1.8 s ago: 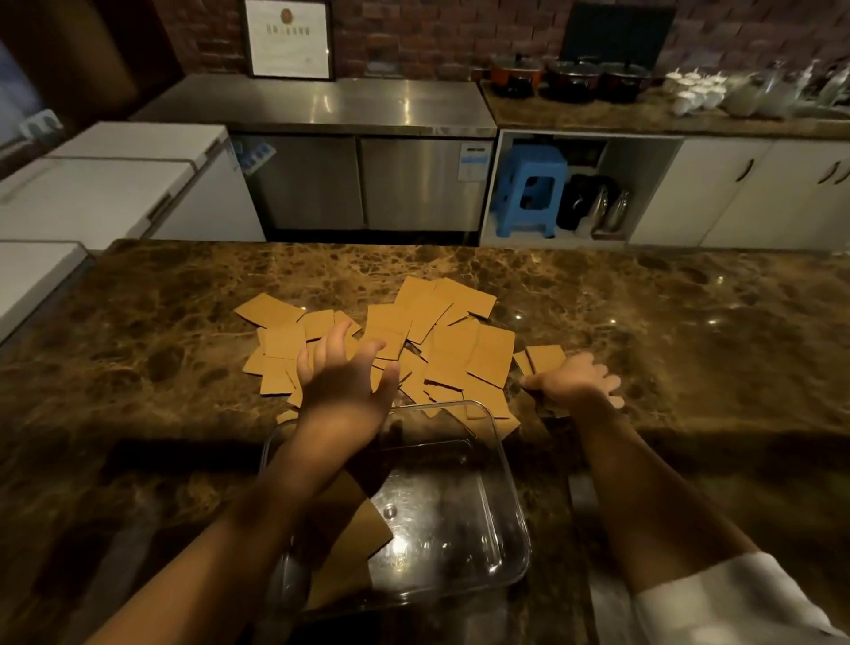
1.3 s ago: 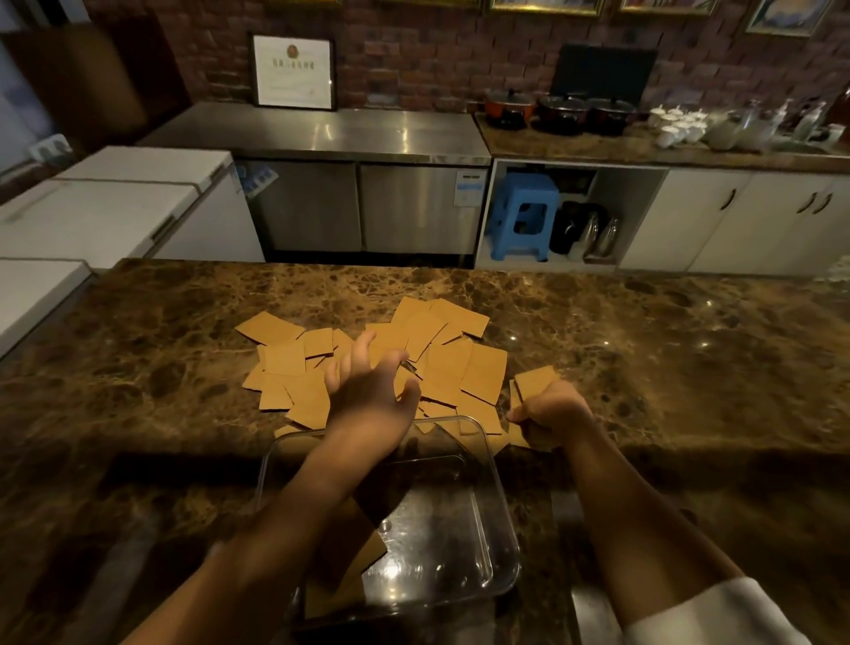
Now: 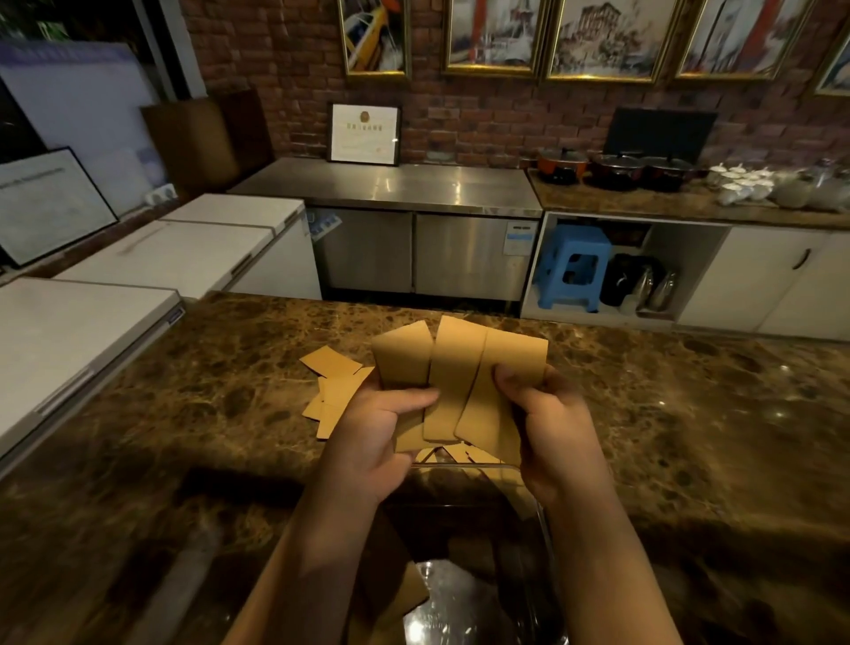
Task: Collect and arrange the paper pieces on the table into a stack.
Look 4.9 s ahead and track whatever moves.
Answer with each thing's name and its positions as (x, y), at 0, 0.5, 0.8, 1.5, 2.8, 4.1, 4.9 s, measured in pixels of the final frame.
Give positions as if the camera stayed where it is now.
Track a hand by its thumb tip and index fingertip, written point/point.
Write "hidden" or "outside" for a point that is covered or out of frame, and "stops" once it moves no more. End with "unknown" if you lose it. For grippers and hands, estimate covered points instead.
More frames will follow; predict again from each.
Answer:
stack of brown paper pieces: (458, 386) (459, 387) (428, 385) (440, 383) (442, 367) (412, 390) (455, 362)
left hand: (436, 395)/(424, 355) (448, 353)/(455, 358) (409, 363)/(450, 366) (420, 367)/(412, 354) (438, 363)/(442, 350) (407, 361)/(403, 354) (460, 361)/(447, 315)
right hand: (500, 369)/(506, 353) (464, 364)/(468, 344) (524, 365)/(526, 342) (532, 361)/(537, 343) (463, 351)/(466, 329) (500, 407)/(526, 390) (480, 343)/(490, 324)

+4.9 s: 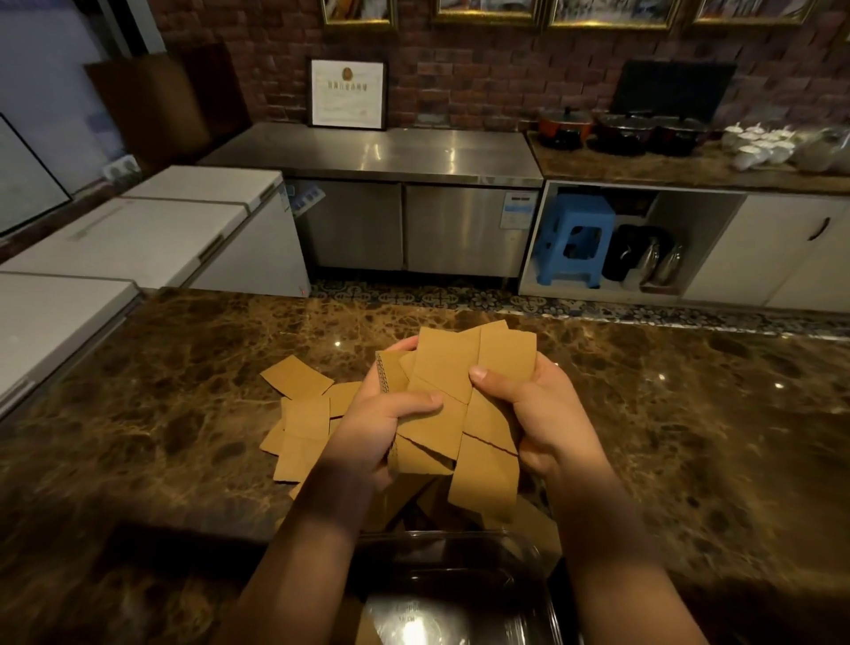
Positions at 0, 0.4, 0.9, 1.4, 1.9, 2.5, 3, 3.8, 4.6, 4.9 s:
stack of brown paper pieces: (438, 403) (383, 399) (391, 399) (383, 376) (421, 419) (413, 398) (415, 412) (427, 412) (372, 408) (373, 413)
left hand: (444, 402)/(428, 340) (397, 409)/(380, 320) (351, 323)/(406, 331) (387, 355)/(347, 313) (435, 425)/(457, 362) (426, 405)/(403, 325) (426, 373)/(424, 342) (404, 351)/(440, 349) (328, 353)/(351, 361) (338, 360)/(355, 369)
right hand: (471, 374)/(484, 345) (500, 358)/(510, 330) (456, 422)/(450, 404) (485, 382)/(482, 352) (465, 355)/(462, 337) (498, 339)/(486, 326) (470, 417)/(477, 418) (434, 383)/(441, 375) (442, 384)/(483, 353) (456, 388)/(475, 383)

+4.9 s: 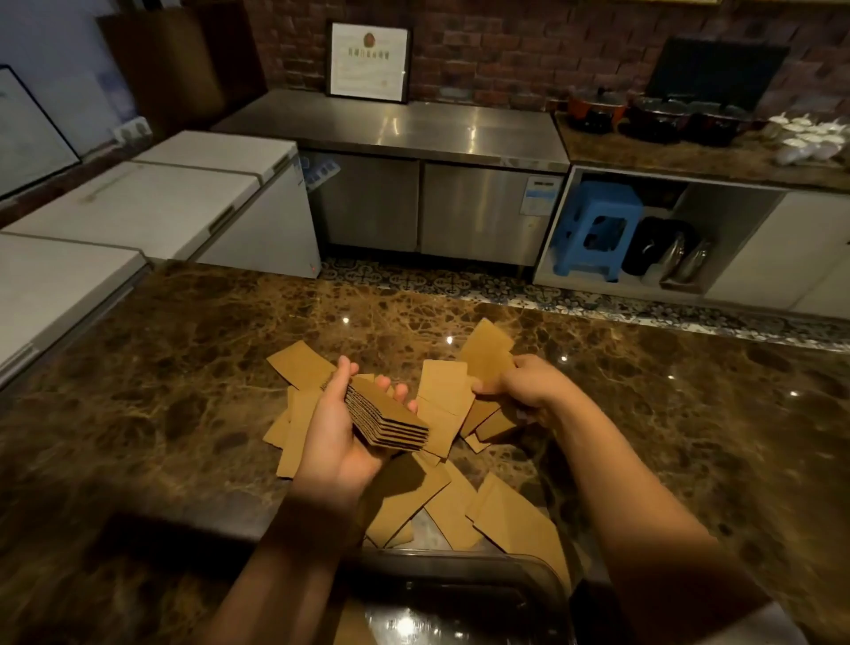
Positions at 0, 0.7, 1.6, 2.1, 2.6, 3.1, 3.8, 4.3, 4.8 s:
stack of brown paper pieces: (385, 414) (459, 418) (449, 407) (427, 417) (427, 413) (404, 400) (425, 412) (449, 450) (473, 385)
left hand: (351, 354)/(367, 363) (479, 396)/(469, 343) (453, 358)/(433, 325) (408, 363)/(437, 332) (420, 350)/(426, 326) (365, 327)/(384, 305) (403, 363)/(402, 334) (477, 414)/(483, 402) (496, 362)/(475, 293)
right hand: (473, 388)/(493, 384) (510, 430)/(487, 393) (498, 399)/(484, 375) (539, 402)/(532, 367) (498, 429)/(487, 379) (512, 423)/(501, 390) (524, 398)/(557, 378) (501, 424)/(499, 410) (487, 397)/(474, 378)

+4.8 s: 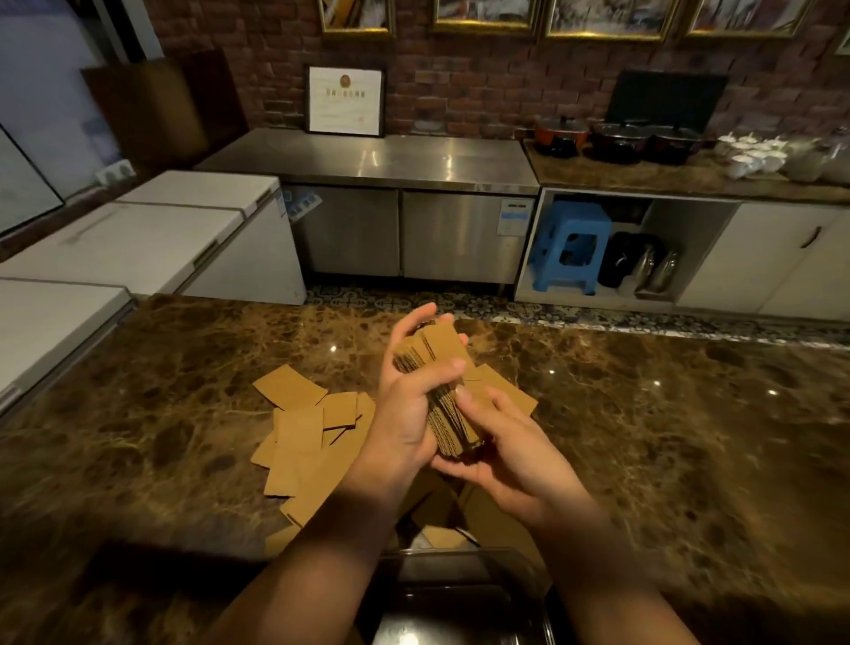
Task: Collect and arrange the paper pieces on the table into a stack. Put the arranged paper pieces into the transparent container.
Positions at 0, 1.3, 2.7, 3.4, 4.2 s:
stack of brown paper pieces: (442, 390) (580, 441) (395, 624) outside outside
transparent plastic container: (425, 601) (425, 601) (425, 601) (441, 644) outside
left hand: (462, 367)/(439, 306) (552, 395)/(571, 399) (293, 598)/(250, 483) outside outside
right hand: (454, 399)/(445, 385) (630, 434)/(610, 417) (400, 629)/(412, 560) outside outside

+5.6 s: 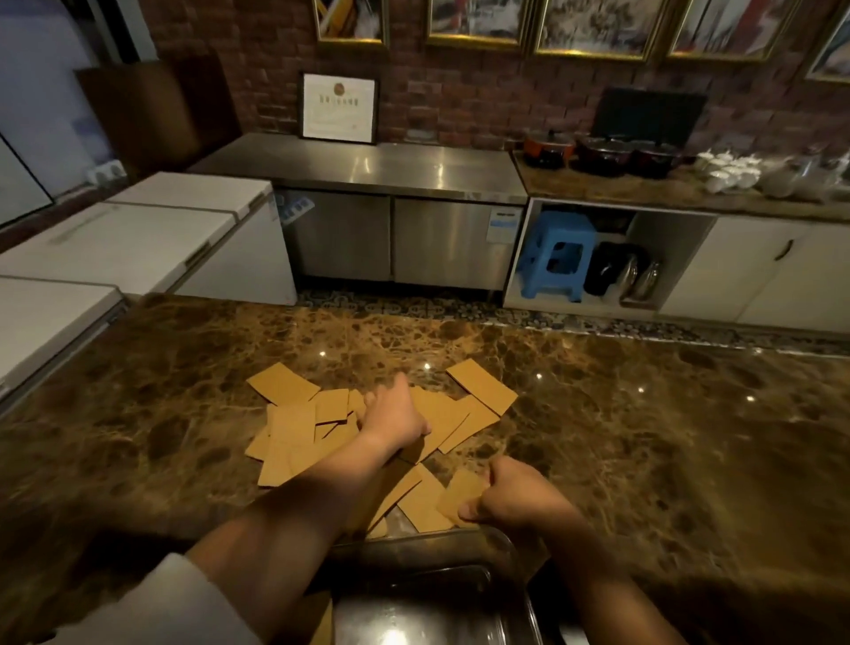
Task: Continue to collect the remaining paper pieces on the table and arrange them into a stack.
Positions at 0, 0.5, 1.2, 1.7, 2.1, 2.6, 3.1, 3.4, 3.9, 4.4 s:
stack of brown paper pieces: (428, 419) (403, 389) (362, 362) (390, 350) (390, 381) (400, 397) (413, 399) (405, 380) (401, 408) (395, 407)
left hand: (433, 430)/(401, 388) (406, 378)/(410, 367) (345, 344)/(352, 318) (420, 342)/(394, 302) (371, 326)/(396, 304) (409, 346)/(407, 316) (434, 386)/(435, 340) (416, 362)/(411, 308) (401, 351)/(416, 333) (374, 333)/(397, 341)
right hand: (459, 513)/(480, 484) (477, 402)/(469, 395) (476, 366)/(470, 356) (448, 399)/(449, 386) (477, 367)/(472, 351) (494, 364)/(503, 342) (463, 441)/(437, 429) (530, 354)/(526, 350) (500, 372)/(505, 349) (483, 430)/(500, 421)

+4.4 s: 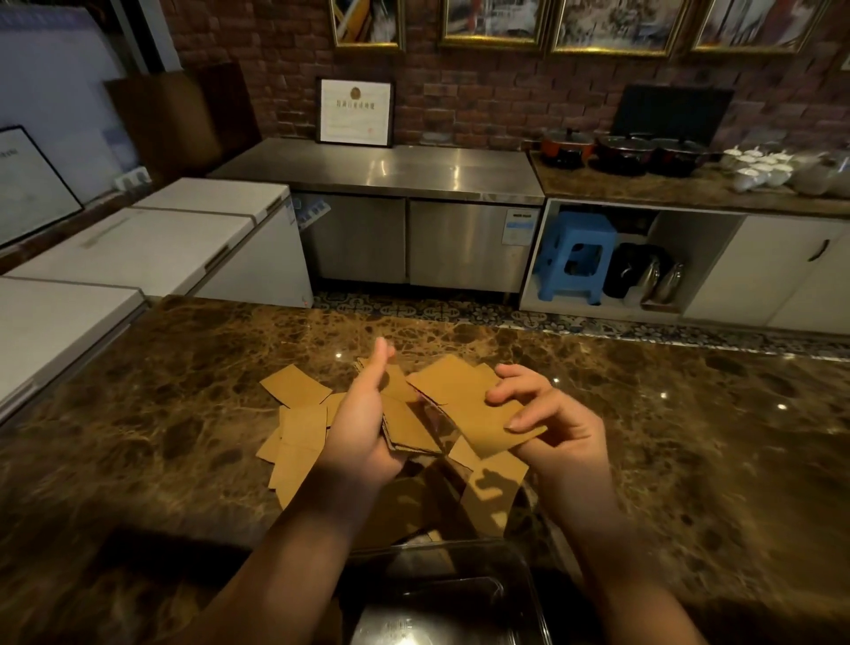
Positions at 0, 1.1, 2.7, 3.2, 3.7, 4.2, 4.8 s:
stack of brown paper pieces: (405, 412) (357, 422) (374, 391) (387, 416) (393, 417) (428, 465) (402, 420)
left hand: (384, 336)/(408, 345) (348, 366)/(358, 359) (361, 348)/(362, 311) (376, 348)/(397, 347) (405, 383)/(410, 344) (434, 372)/(484, 399) (413, 411)/(395, 324)
right hand: (494, 438)/(512, 429) (461, 487)/(506, 429) (443, 421)/(428, 394) (560, 351)/(566, 329) (563, 372)/(538, 361) (513, 326)/(503, 318) (502, 363)/(480, 357)

